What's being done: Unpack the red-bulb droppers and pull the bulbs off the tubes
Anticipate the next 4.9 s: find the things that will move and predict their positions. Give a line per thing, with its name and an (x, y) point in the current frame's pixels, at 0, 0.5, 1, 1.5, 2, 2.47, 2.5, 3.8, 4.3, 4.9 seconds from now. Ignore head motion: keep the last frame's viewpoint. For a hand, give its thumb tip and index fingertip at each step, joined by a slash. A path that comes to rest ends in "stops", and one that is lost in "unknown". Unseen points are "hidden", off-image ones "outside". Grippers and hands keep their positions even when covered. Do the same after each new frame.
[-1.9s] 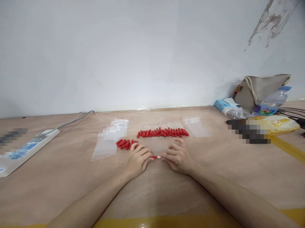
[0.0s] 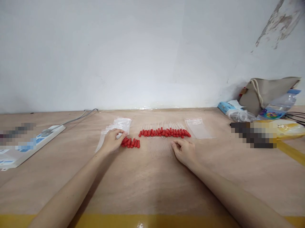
red rubber bulb: (140, 134) (140, 133) (137, 133) (156, 153) (156, 158) (156, 157) (156, 157) (126, 135) hidden hidden
clear glass dropper tube: (142, 127) (142, 126) (143, 124) (165, 153) (163, 158) (163, 157) (163, 157) (169, 144) (170, 147) hidden
left hand: (126, 133)/(125, 135) (142, 137)/(137, 136) (137, 136)/(134, 136) (155, 155)/(155, 151) (155, 158)/(155, 159) (155, 158)/(154, 161) (155, 158)/(154, 161) (125, 136)/(123, 133) (121, 133)/(122, 134) (148, 133)/(144, 135)
right hand: (174, 143)/(172, 146) (171, 145)/(169, 145) (174, 141)/(175, 133) (166, 153)/(163, 152) (165, 157)/(162, 156) (169, 156)/(162, 157) (169, 156)/(162, 157) (174, 145)/(171, 146) (173, 143)/(167, 141) (173, 144)/(169, 141)

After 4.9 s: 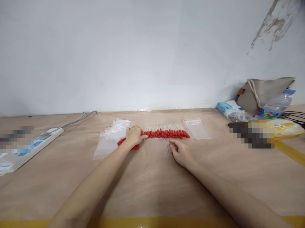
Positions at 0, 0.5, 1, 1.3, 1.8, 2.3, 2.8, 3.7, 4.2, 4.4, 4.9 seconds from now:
red rubber bulb: (144, 134) (154, 146) (166, 153) (162, 157) (162, 160) (162, 161) (176, 144) (176, 142) (179, 142) stops
clear glass dropper tube: hidden (157, 135) (157, 152) (156, 157) (155, 160) (155, 161) (143, 144) (149, 145) hidden hidden hidden
red rubber bulb: hidden hidden hidden hidden hidden hidden hidden hidden (164, 132) (162, 132) (150, 151)
clear glass dropper tube: hidden hidden hidden hidden hidden hidden hidden hidden hidden (165, 125) (162, 148)
left hand: (148, 134)/(144, 136) (154, 150)/(151, 150) (154, 155)/(157, 151) (154, 158)/(156, 157) (154, 160)/(154, 160) (154, 161)/(155, 161) (137, 152)/(142, 144) (150, 146)/(151, 144) (168, 133)/(164, 134) (165, 130)/(163, 133) (148, 153)/(149, 152)
right hand: (172, 145)/(168, 142) (165, 147)/(163, 148) (166, 153)/(165, 153) (163, 157)/(162, 156) (163, 160)/(167, 160) (164, 162)/(166, 163) (178, 144)/(175, 144) (178, 144)/(178, 143) (181, 139)/(181, 142) (182, 139)/(181, 142) (171, 149)/(169, 139)

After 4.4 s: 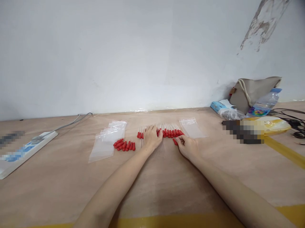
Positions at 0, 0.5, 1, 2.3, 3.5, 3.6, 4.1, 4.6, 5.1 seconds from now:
red rubber bulb: (158, 132) (147, 151) (150, 159) (137, 146) hidden hidden hidden hidden hidden
clear glass dropper tube: (161, 125) (158, 148) (157, 159) (172, 142) hidden hidden hidden hidden hidden
red rubber bulb: hidden hidden hidden hidden (147, 134) (147, 133) (149, 151) (152, 158) (137, 145)
clear glass dropper tube: hidden hidden hidden hidden hidden (149, 127) (160, 150) (158, 159) (167, 141)
left hand: (161, 130)/(159, 133) (144, 154)/(145, 152) (151, 159)/(153, 158) (137, 146)/(138, 146) (152, 134)/(147, 134) (150, 133)/(147, 134) (145, 153)/(145, 153) (153, 159)/(152, 159) (133, 147)/(137, 145)
right hand: (177, 138)/(177, 141) (166, 148)/(165, 139) (159, 159)/(159, 158) (175, 142)/(174, 144) (164, 148)/(166, 146) (165, 148)/(166, 146) (164, 150)/(162, 139) (158, 159)/(160, 159) (172, 145)/(168, 143)

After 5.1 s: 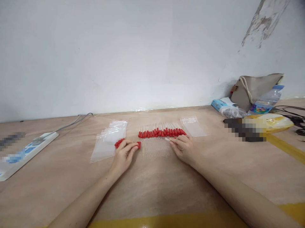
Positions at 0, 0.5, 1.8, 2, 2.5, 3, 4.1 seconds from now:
red rubber bulb: (138, 145) (123, 141) hidden hidden hidden hidden hidden
red rubber bulb: hidden hidden (141, 134) (147, 149) (152, 156) (153, 159) (123, 138)
clear glass dropper tube: hidden hidden (150, 127) (158, 147) (160, 157) (161, 160) (170, 144)
left hand: (135, 146)/(138, 144) (126, 141)/(125, 141) (143, 137)/(141, 138) (145, 150)/(144, 151) (154, 157)/(154, 155) (153, 159)/(149, 161) (122, 140)/(122, 139)
right hand: (173, 144)/(169, 142) (174, 143)/(171, 143) (171, 141)/(172, 131) (162, 153)/(161, 140) (161, 157)/(157, 154) (163, 159)/(161, 159) (173, 140)/(171, 140)

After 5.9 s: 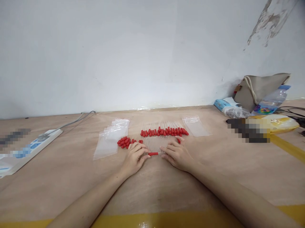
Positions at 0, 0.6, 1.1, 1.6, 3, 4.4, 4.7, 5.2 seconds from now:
red rubber bulb: (153, 154) (155, 159) (133, 145) (118, 135) hidden hidden hidden hidden
clear glass dropper tube: (163, 153) (162, 158) (173, 141) (176, 140) hidden hidden hidden hidden
red rubber bulb: hidden hidden hidden hidden (140, 130) (126, 134) (117, 134) hidden
clear glass dropper tube: hidden hidden hidden hidden (148, 126) (173, 138) (176, 140) hidden
left hand: (149, 155)/(150, 154) (153, 159)/(154, 161) (132, 144)/(135, 143) (118, 137)/(117, 136) (139, 131)/(138, 131) (123, 138)/(125, 134) (116, 136)/(114, 134) (126, 133)/(125, 134)
right hand: (163, 155)/(160, 150) (164, 158)/(159, 157) (175, 143)/(170, 140) (180, 142)/(177, 141) (176, 139)/(176, 132) (177, 142)/(172, 138) (180, 141)/(177, 141) (176, 143)/(173, 143)

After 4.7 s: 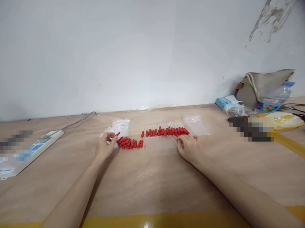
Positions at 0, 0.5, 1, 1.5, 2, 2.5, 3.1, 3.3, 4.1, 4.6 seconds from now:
red rubber bulb: (142, 134) (142, 134) (143, 134) (150, 154) (156, 159) (156, 161) (124, 134) (121, 134) hidden hidden
clear glass dropper tube: (143, 127) (143, 127) (144, 126) (161, 154) (163, 160) (164, 160) (175, 137) (176, 138) hidden hidden
left hand: (117, 136)/(115, 135) (126, 133)/(125, 134) (143, 131)/(141, 133) (148, 156)/(150, 156) (156, 160)/(155, 159) (155, 161)/(154, 163) (122, 137)/(125, 134) (119, 136)/(118, 132) (145, 133)/(143, 134) (146, 133)/(143, 135)
right hand: (181, 141)/(178, 141) (177, 143)/(174, 143) (176, 140)/(175, 140) (166, 157)/(164, 150) (163, 161)/(161, 160) (168, 162)/(161, 162) (180, 139)/(176, 136) (181, 140)/(179, 139) (177, 144)/(176, 144) (177, 140)/(178, 142)

